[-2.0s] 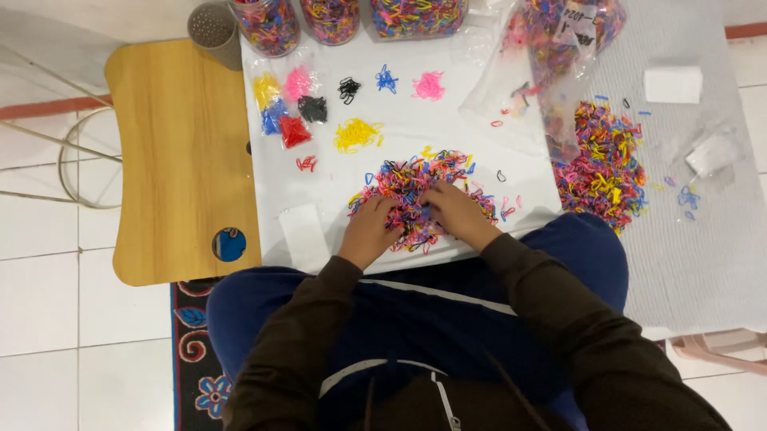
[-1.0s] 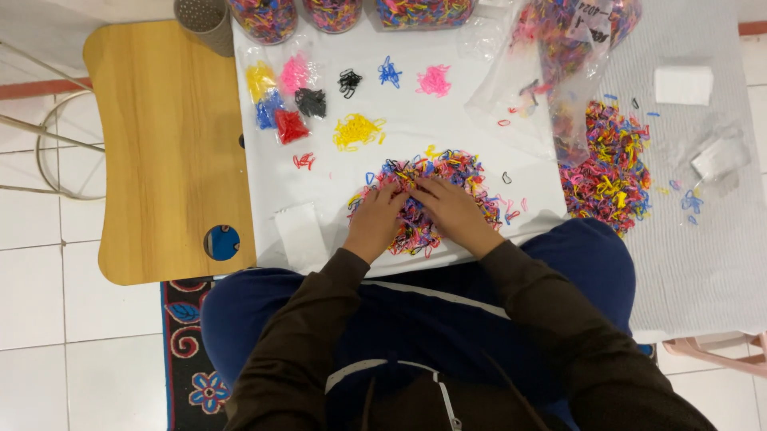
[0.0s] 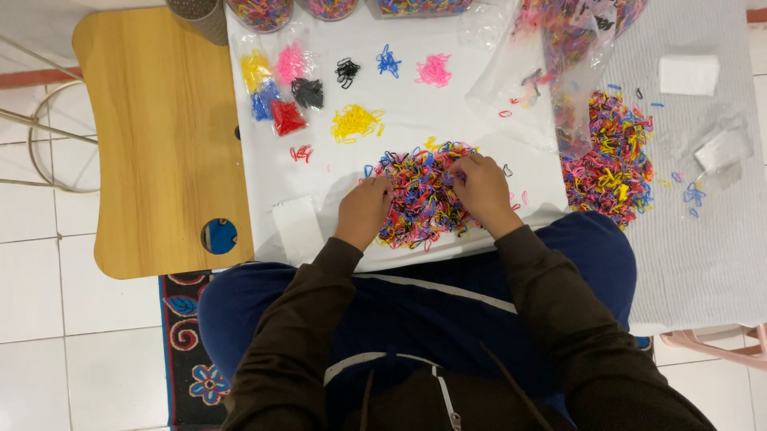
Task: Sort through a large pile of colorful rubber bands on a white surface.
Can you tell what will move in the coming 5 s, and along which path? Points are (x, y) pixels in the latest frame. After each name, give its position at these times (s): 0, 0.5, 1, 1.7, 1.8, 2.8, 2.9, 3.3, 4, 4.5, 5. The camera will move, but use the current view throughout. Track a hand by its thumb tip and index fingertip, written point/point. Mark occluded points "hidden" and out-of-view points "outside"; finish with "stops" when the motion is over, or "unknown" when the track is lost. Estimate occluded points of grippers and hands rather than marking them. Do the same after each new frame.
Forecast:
small pink rubber band: hidden hidden hidden hidden hidden (415, 183) (415, 184) (417, 185) (415, 184) (436, 132) (458, 67)
left hand: (391, 198)/(389, 193) (413, 225)/(421, 206) (430, 207)/(419, 178) (411, 189)/(411, 180) (413, 191)/(413, 182) (409, 183)/(409, 181) (408, 183)/(408, 182) (408, 190)/(409, 184) (415, 189)/(411, 181) (413, 203)/(411, 187) (403, 206)/(402, 187)
right hand: (457, 181)/(454, 171) (446, 191)/(446, 184) (427, 188)/(424, 180) (423, 189)/(419, 178) (421, 191)/(419, 179) (426, 187)/(422, 177) (426, 187)/(423, 179) (425, 185)/(421, 180) (419, 188)/(416, 182) (434, 135)/(429, 135) (460, 65)/(461, 58)

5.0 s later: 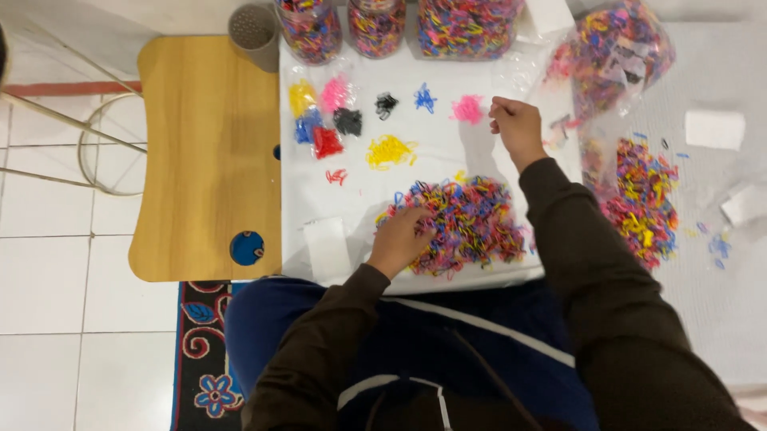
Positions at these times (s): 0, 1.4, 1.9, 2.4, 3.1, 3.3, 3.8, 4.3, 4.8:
pile of mixed colorful rubber bands: (455, 224) (444, 234) (444, 234) (445, 223) (450, 230) stops
small bunch of yellow rubber bands: hidden hidden hidden hidden (467, 237) (462, 236) (449, 242) (454, 232) (444, 241)
left hand: (432, 235)/(432, 217) (415, 304)/(405, 279) (439, 310)/(437, 286) (451, 280)/(451, 265) (459, 249)/(456, 224) (457, 244)/(454, 222) (449, 246)/(445, 232) (443, 237)/(444, 223) (445, 241)/(435, 233)
right hand: (493, 108)/(495, 101) (499, 235)/(503, 224) (479, 249)/(482, 233) (495, 227)/(494, 220) (480, 228)/(466, 216) (470, 232)/(459, 216) (456, 241)/(456, 225) (464, 234)/(460, 216) (452, 242)/(450, 226)

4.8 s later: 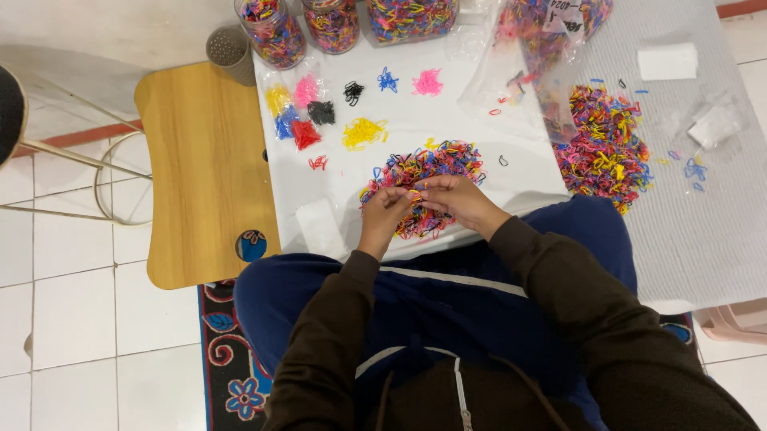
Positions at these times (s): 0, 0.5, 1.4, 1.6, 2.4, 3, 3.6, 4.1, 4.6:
small bunch of yellow rubber bands: (415, 195) (408, 190) (409, 189) (413, 193) (360, 130) (356, 128) (361, 134) (363, 125) hidden
left hand: (413, 193)/(406, 190) (401, 189)/(400, 181) (412, 192)/(408, 184) (418, 197)/(414, 188) (361, 135)/(352, 126) (343, 138)/(357, 120) (363, 140)/(358, 137) (365, 119)/(361, 120) (391, 121)/(386, 112)
right hand: (421, 194)/(418, 182) (425, 188)/(422, 178) (422, 186)/(421, 177) (416, 194)/(416, 181) (435, 167)/(435, 160) (435, 161)/(435, 155) (435, 159)/(434, 153) stops

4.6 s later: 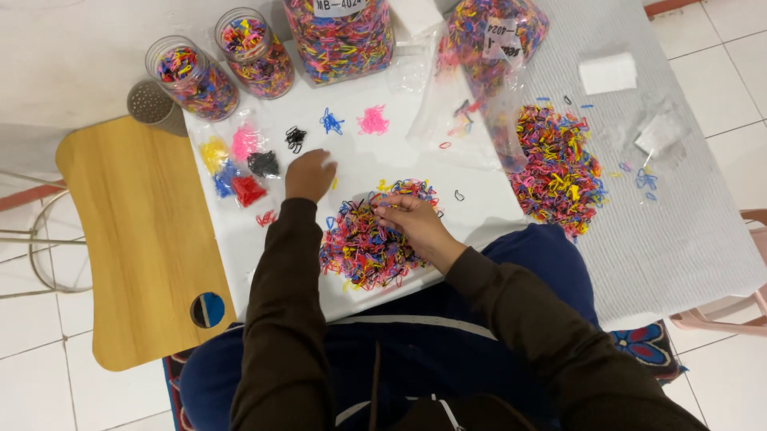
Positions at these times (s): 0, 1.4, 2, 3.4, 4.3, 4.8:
handful of pink rubber bands: hidden (359, 244) (356, 243) (344, 240) (328, 235) (333, 235)
left hand: (335, 164)/(329, 154) (364, 254)/(356, 235) (353, 250)/(349, 238) (343, 243)/(344, 235) (324, 233)/(326, 231) (332, 237)/(333, 233)
right hand: (378, 208)/(378, 200) (362, 239)/(359, 231) (364, 239)/(353, 232) (373, 238)/(359, 227) (372, 239)/(369, 233) (371, 241)/(371, 235)

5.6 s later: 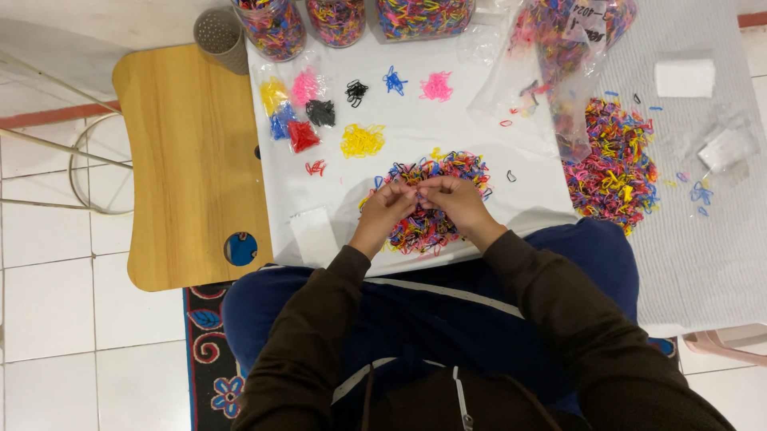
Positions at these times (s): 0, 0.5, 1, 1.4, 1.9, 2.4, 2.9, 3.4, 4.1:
handful of pink rubber bands: (415, 194) (397, 188) (386, 190) (404, 191) (413, 188) (399, 184) (389, 191) stops
left hand: (414, 193)/(412, 189) (392, 184)/(393, 179) (383, 184)/(387, 182) (395, 185)/(402, 185) (413, 182)/(410, 176) (400, 181)/(401, 178) (381, 180)/(386, 181) (381, 178)/(393, 178) (382, 179)/(392, 178)
right hand: (422, 190)/(418, 183) (424, 192)/(422, 185) (411, 186)/(406, 180) (445, 179)/(431, 171) (421, 191)/(416, 182) (424, 182)/(421, 179) (418, 196)/(412, 191) (419, 185)/(414, 184) (423, 197)/(419, 193)

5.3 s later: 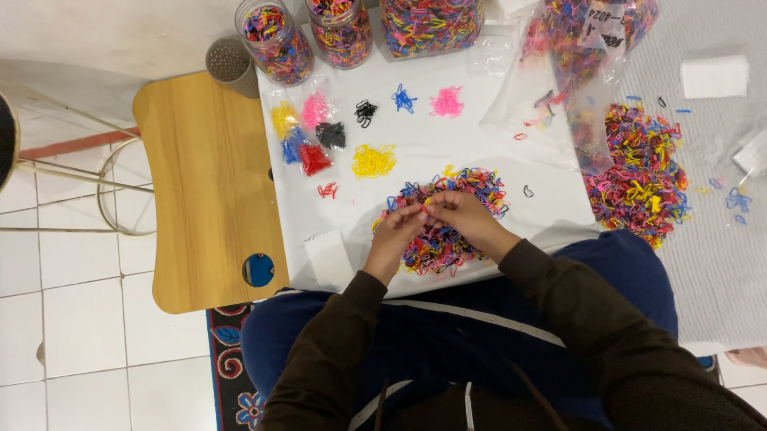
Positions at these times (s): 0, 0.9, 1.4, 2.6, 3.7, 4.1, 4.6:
handful of pink rubber bands: (418, 213) (407, 222) (400, 222) (418, 213) (418, 216) (419, 216) (451, 186)
left hand: (426, 215)/(420, 206) (401, 206)/(412, 207) (390, 204)/(401, 211) (426, 206)/(421, 196) (412, 201)/(419, 199) (408, 200)/(426, 197) (428, 215)/(424, 194)
right hand: (429, 208)/(427, 206) (434, 212)/(434, 209) (428, 217)/(421, 211) (426, 209)/(421, 204) (426, 213)/(420, 206) (438, 194)/(416, 191) (458, 168)/(448, 171)

